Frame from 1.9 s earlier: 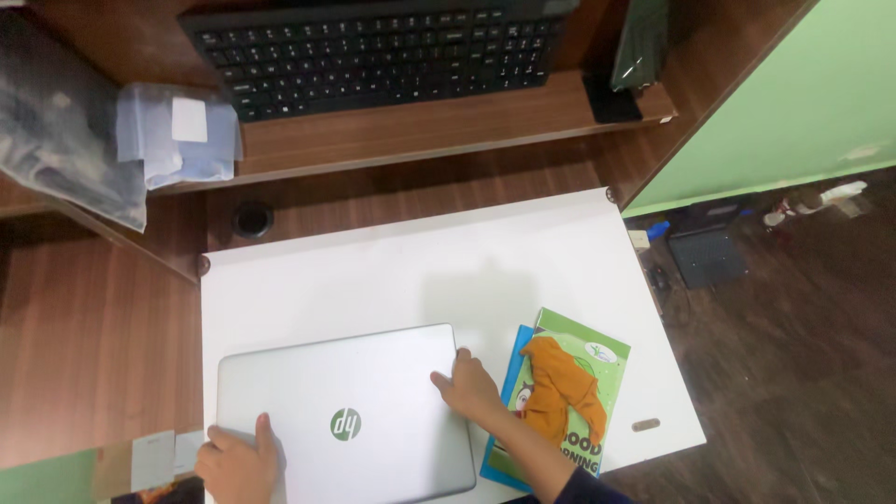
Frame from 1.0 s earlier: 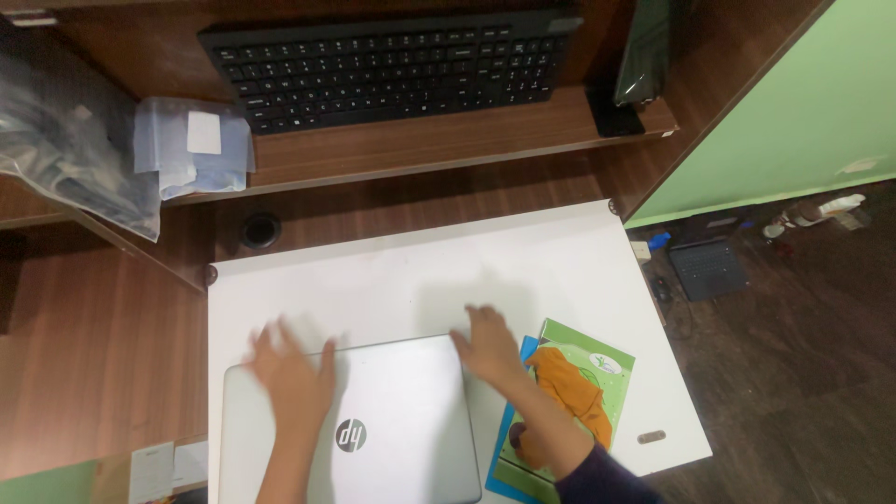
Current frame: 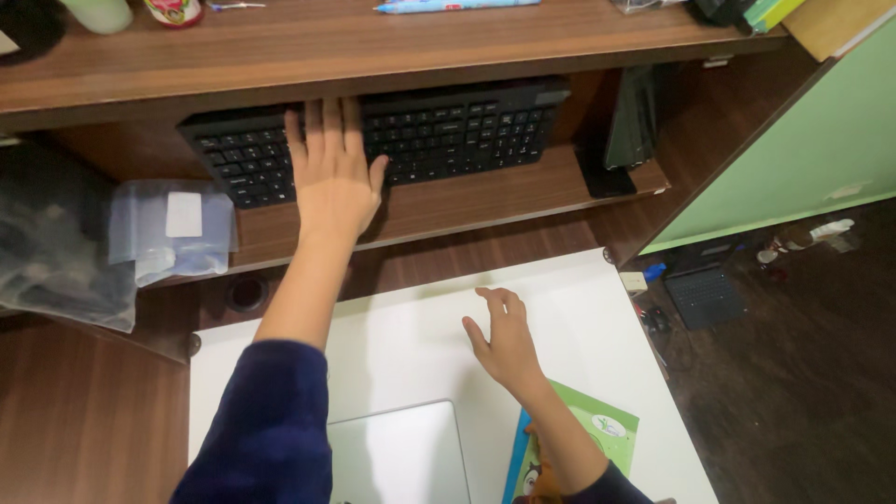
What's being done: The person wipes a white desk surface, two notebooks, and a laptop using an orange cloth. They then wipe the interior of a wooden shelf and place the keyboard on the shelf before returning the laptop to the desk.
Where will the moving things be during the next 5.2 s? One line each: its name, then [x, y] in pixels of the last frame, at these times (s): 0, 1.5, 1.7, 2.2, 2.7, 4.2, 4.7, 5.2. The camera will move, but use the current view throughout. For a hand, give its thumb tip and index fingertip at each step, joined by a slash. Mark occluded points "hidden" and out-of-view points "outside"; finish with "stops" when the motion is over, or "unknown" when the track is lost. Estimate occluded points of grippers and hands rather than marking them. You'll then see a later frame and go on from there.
silver HP laptop: [392, 462] [418, 385] [437, 353] [439, 346] [449, 343] [434, 353] stops
stack of green and blue notebooks: [577, 445] [577, 445] [577, 445] [577, 445] [577, 445] [599, 473] [524, 465] [241, 485]
orange cloth: [543, 473] [543, 473] [543, 473] [543, 473] [543, 473] outside outside outside
left hand: [387, 158]/[345, 93] [331, 378]/[301, 394] [352, 344]/[328, 362] [372, 349]/[331, 351] [437, 422]/[426, 385] outside/[548, 503] [475, 501]/[471, 496] outside
right hand: [468, 322]/[479, 291] [506, 328]/[521, 322] [519, 301]/[533, 297] [518, 303]/[532, 295] [560, 383]/[572, 364] outside/[678, 497] outside/[602, 492] outside/[311, 472]

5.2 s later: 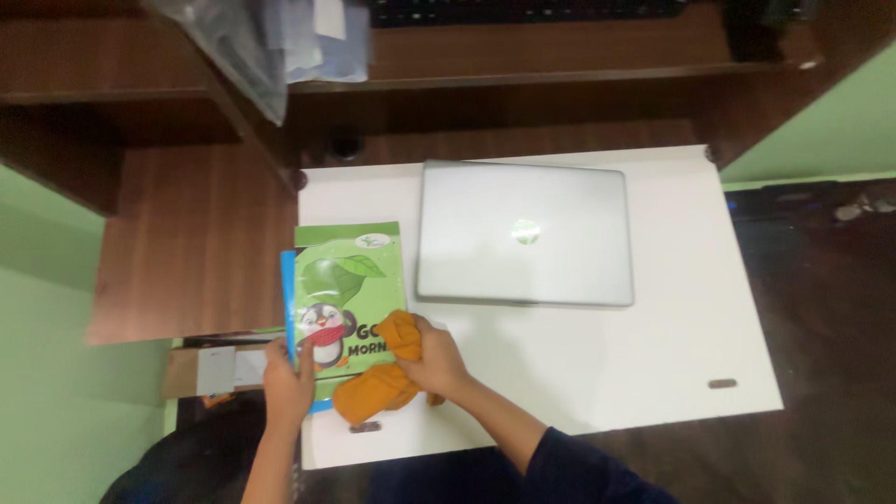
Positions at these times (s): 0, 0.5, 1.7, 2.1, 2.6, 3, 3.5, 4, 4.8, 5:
stack of green and blue notebooks: [347, 311] [344, 298] [342, 276] [344, 265] [372, 276] stops
orange cloth: [385, 372] [409, 338] [418, 355] [409, 361] [614, 344] [559, 354] [647, 334] [671, 266] [700, 345] [715, 335]
left hand: [310, 344]/[290, 341] [322, 331]/[288, 317] [320, 300]/[283, 287] [323, 297]/[286, 283] [416, 322]/[403, 298] [529, 330]/[514, 295] [547, 328]/[520, 296] [553, 331]/[526, 299] [549, 328]/[523, 297] [530, 314]/[498, 291]
right hand: [401, 357]/[405, 316] [413, 318]/[400, 272] [429, 337]/[408, 297] [381, 392]/[377, 360] [595, 341]/[612, 331] [569, 363]/[573, 342] [653, 307]/[661, 291] [687, 252]/[701, 232] [699, 340]/[693, 316] [692, 289]/[700, 274]

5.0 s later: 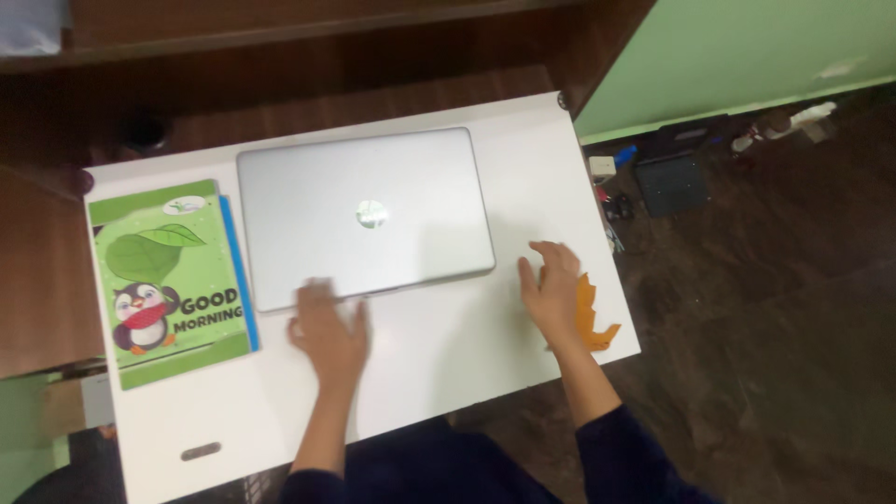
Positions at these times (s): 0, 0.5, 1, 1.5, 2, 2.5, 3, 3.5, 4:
silver HP laptop: [368, 216] [379, 214] [392, 234] [371, 268] [151, 343] outside outside outside outside
left hand: [359, 305]/[319, 283] [294, 225]/[251, 224] [311, 247]/[297, 244] [285, 330]/[265, 286] [73, 479]/[46, 440] outside outside outside outside
right hand: [523, 264]/[534, 247] [496, 232]/[503, 240] [510, 243]/[506, 254] [497, 265]/[499, 256] [286, 279]/[292, 248] [7, 308]/[29, 277] outside/[12, 223] [18, 230]/[54, 195] outside

